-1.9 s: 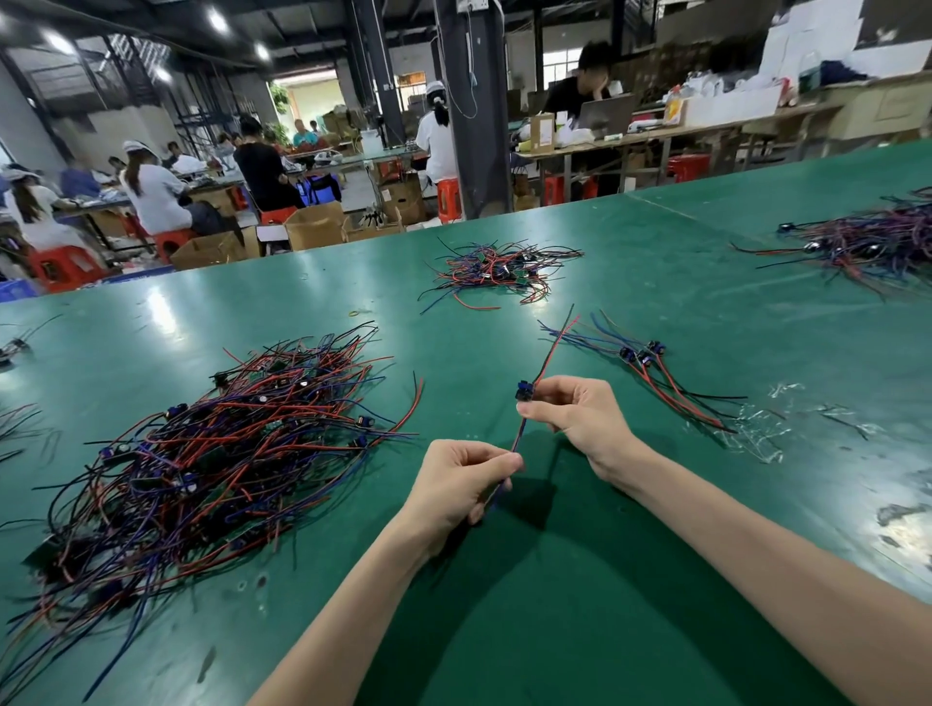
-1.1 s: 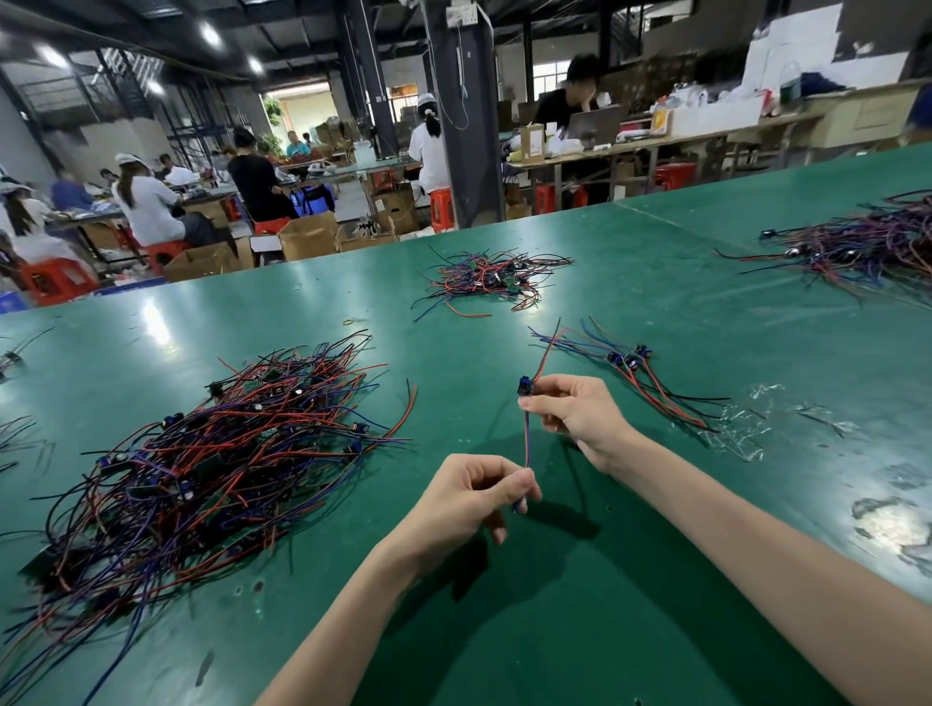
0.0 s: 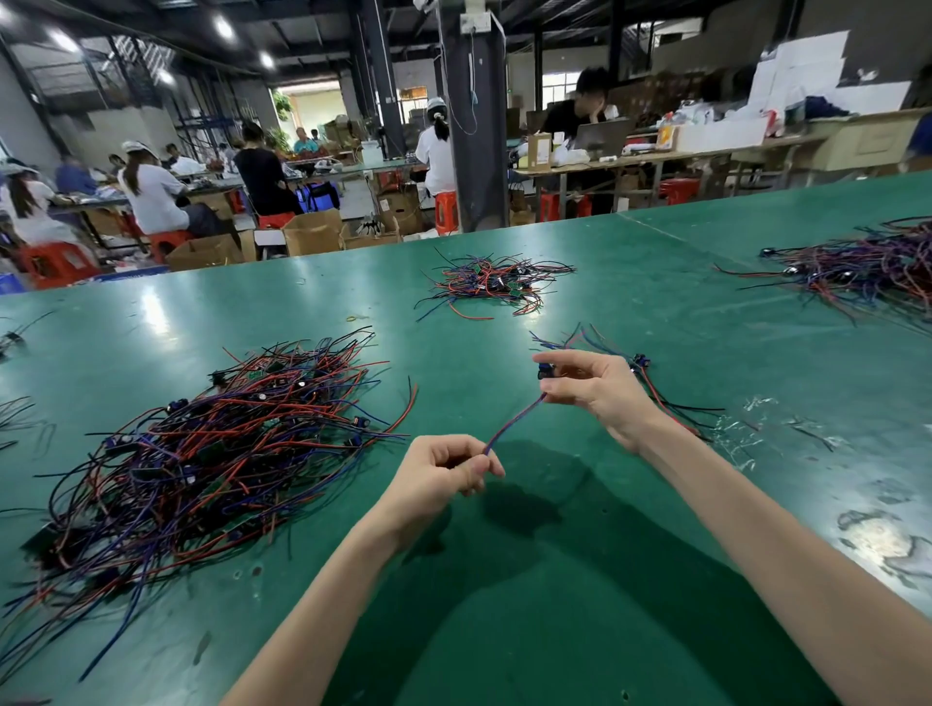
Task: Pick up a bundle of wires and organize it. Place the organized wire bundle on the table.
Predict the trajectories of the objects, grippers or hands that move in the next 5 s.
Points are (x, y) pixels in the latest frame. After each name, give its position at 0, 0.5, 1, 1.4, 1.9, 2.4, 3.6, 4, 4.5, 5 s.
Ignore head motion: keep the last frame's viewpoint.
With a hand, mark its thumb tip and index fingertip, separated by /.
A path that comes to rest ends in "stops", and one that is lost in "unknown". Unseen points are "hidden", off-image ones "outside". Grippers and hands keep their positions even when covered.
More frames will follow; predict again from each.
small circuit module with red, blue and black wires: (546, 371) (509, 410) (489, 426) (597, 295) (613, 367) hidden hidden hidden hidden hidden
small circuit module with red, blue and black wires: hidden hidden hidden hidden hidden hidden (196, 372) (243, 358) (289, 388) (326, 280)
left hand: (485, 461)/(500, 474) (444, 433)/(455, 441) (364, 395)/(377, 407) (344, 374)/(391, 377) (379, 385)/(411, 389) (331, 370)/(347, 352) (200, 300)/(201, 298) (277, 294)/(280, 291) (287, 387)/(277, 392) (311, 281)/(326, 283)
right hand: (542, 393)/(532, 359) (541, 413)/(526, 375) (499, 429)/(493, 434) (615, 305)/(613, 318) (633, 398)/(640, 367) (600, 429)/(581, 420) (591, 425)/(572, 422) (588, 425)/(571, 423) (588, 424)/(569, 423) (568, 417)/(551, 417)

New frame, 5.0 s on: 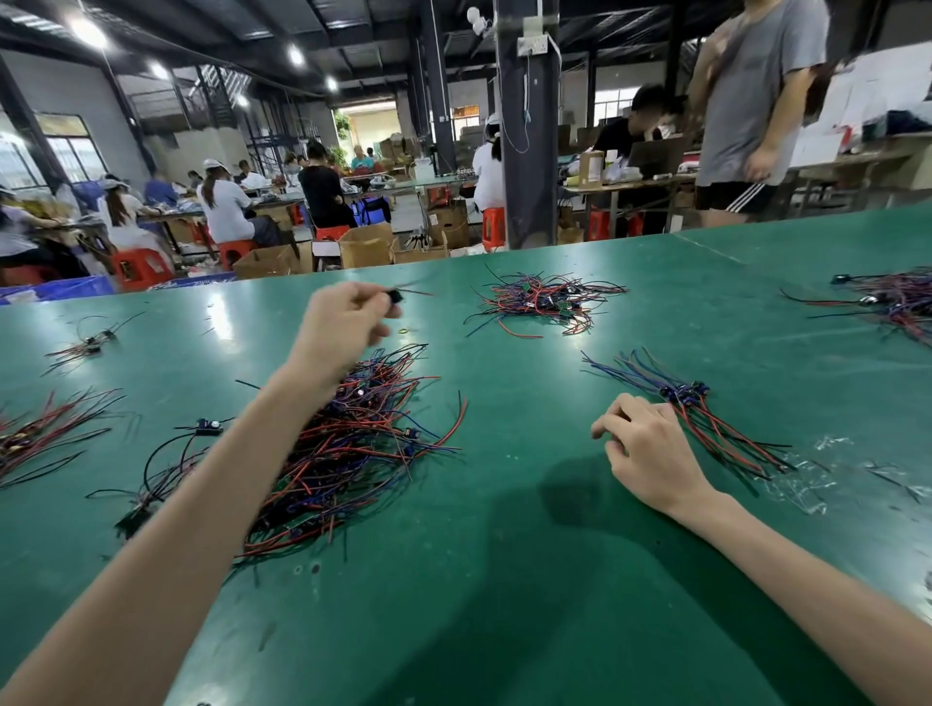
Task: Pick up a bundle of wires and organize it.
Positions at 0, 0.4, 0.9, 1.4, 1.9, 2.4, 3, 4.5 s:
small circuit module with red, blue and black wires: (393, 297) (550, 444) (558, 468) (566, 475) (568, 478) (559, 489) (551, 498) (549, 501)
left hand: (380, 298)/(393, 300) (555, 464)/(562, 454) (566, 490)/(561, 478) (565, 478)/(567, 479) (566, 477)/(571, 483) (564, 475)/(568, 477) (563, 475)/(572, 485) (566, 480)/(573, 492)
right hand: (619, 441)/(602, 441) (571, 422)/(557, 435) (559, 449)/(558, 457) (559, 457)/(555, 458) (555, 460)/(562, 466) (549, 465)/(554, 474) (551, 462)/(568, 468) (616, 400)/(617, 411)

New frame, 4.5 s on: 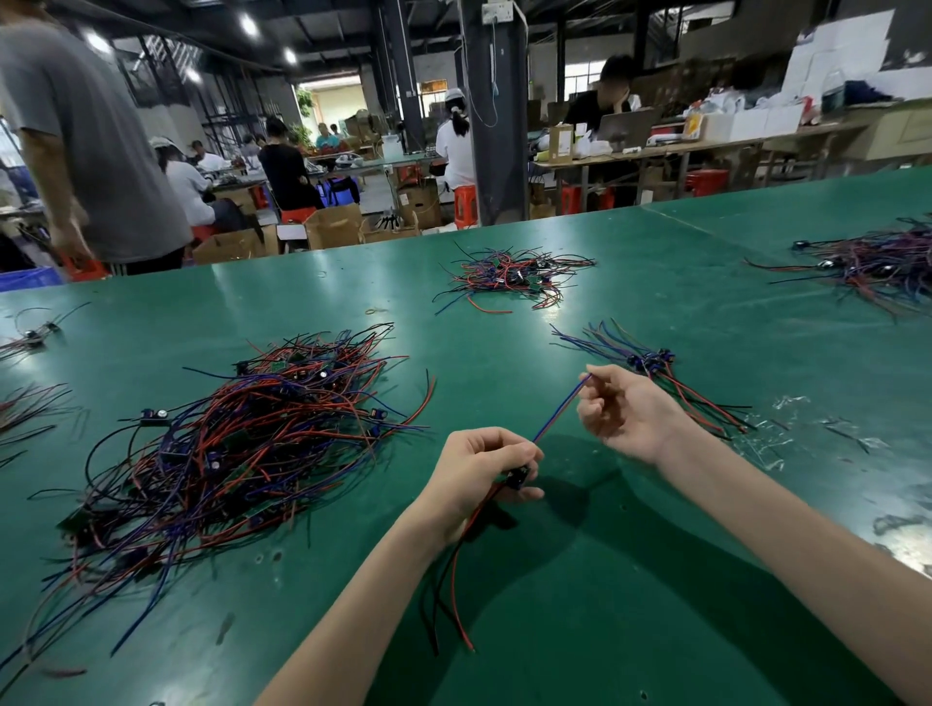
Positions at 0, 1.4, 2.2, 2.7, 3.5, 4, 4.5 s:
small circuit module with red, blue and black wires: (515, 475) (526, 486) (523, 488) (516, 491) (524, 497) (501, 449) (511, 429)
left hand: (532, 452)/(538, 464) (548, 464)/(552, 475) (548, 466)/(549, 476) (533, 471)/(539, 481) (545, 477)/(554, 490) (505, 421)/(514, 424) (497, 414)/(510, 410)
right hand: (581, 371)/(582, 382) (564, 385)/(583, 391) (571, 372)/(592, 384) (578, 360)/(594, 367) (579, 366)/(590, 371) (528, 423)/(525, 424) (503, 459)/(497, 457)

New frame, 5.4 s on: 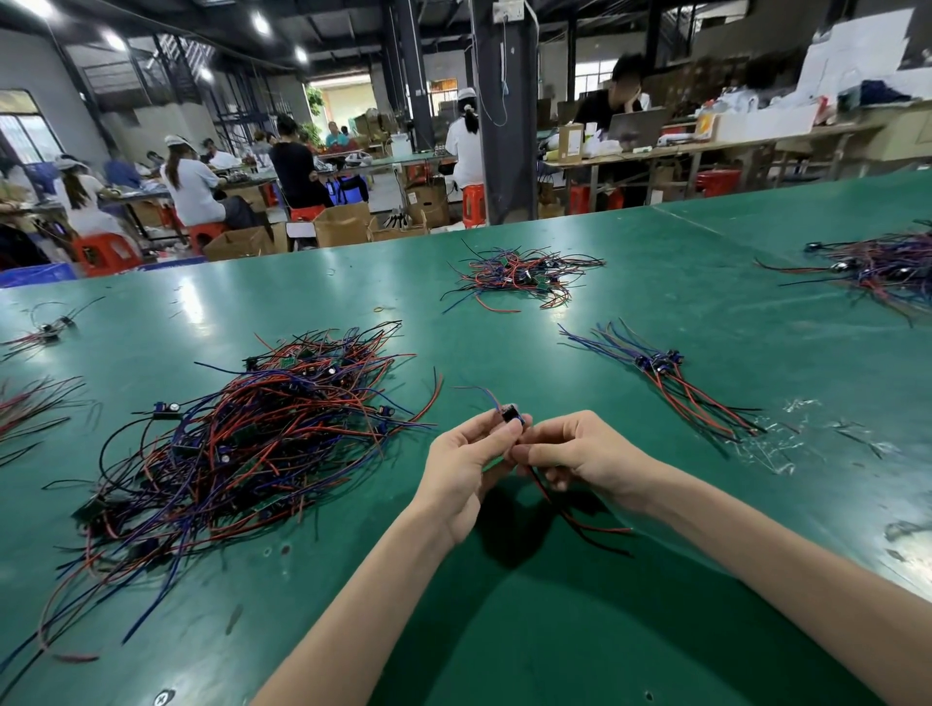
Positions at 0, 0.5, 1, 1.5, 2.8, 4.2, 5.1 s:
small circuit module with red, blue and black wires: (511, 416) (513, 418) (506, 417) (502, 412) (464, 394) (453, 388) (445, 386)
left hand: (519, 426)/(521, 415) (526, 440)/(520, 413) (520, 435)/(507, 411) (513, 427)/(511, 419) (482, 403)/(471, 400) (472, 397)/(462, 395) (464, 393)/(456, 395)
right hand: (509, 454)/(505, 456) (519, 451)/(520, 456) (514, 452)/(520, 465) (514, 451)/(515, 461) (525, 450)/(524, 465) (555, 432)/(549, 447) (568, 435)/(546, 445)

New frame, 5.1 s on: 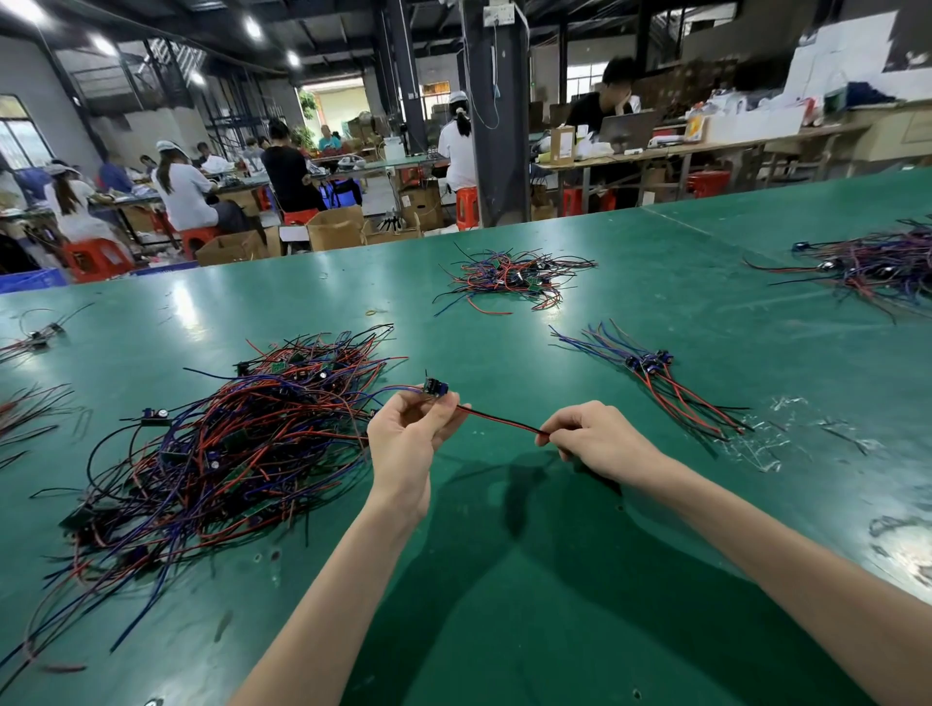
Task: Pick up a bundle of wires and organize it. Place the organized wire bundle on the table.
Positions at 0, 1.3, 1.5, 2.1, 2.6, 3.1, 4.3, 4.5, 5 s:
small circuit module with red, blue and black wires: (435, 389) (423, 385) (419, 384) (425, 385) (478, 408) (587, 285) hidden hidden hidden
left hand: (454, 395)/(445, 397) (441, 393)/(431, 392) (437, 392)/(427, 389) (442, 394)/(427, 395) (494, 421)/(481, 417) (498, 420)/(498, 413) (294, 350)/(300, 323) (272, 381)/(267, 384) (253, 346)/(255, 346)
right hand: (558, 436)/(537, 447) (561, 442)/(539, 451) (560, 444)/(537, 454) (568, 468)/(563, 483) (513, 447)/(519, 460) (595, 330)/(592, 338) (606, 421)/(583, 408) stops

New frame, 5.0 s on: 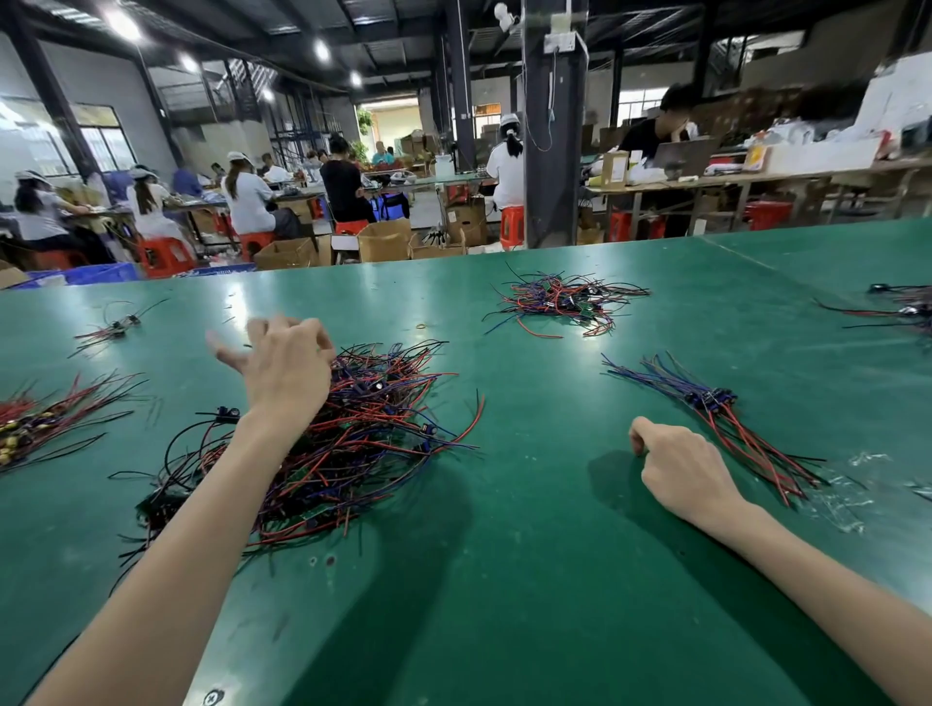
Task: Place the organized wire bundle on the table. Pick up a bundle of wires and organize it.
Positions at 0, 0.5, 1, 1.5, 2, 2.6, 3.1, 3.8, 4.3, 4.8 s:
small circuit module with red, blue and black wires: hidden (333, 359) (479, 336) (575, 451) (574, 482) (576, 478) (580, 480) (582, 482) (576, 506) (586, 516)
left hand: (322, 354)/(323, 354) (306, 346)/(309, 356) (439, 313)/(441, 322) (538, 430)/(540, 430) (529, 432)/(523, 424) (513, 436)/(479, 406) (522, 439)/(489, 382) (554, 454)/(558, 478) (553, 458)/(559, 458) (559, 464)/(547, 473)
right hand: (664, 458)/(643, 446) (660, 457)/(642, 449) (638, 453)/(624, 452) (584, 463)/(565, 447) (570, 505)/(567, 482) (572, 470)/(552, 484) (566, 468)/(556, 480) (571, 467)/(559, 479) (559, 496)/(558, 504) (558, 489)/(567, 521)

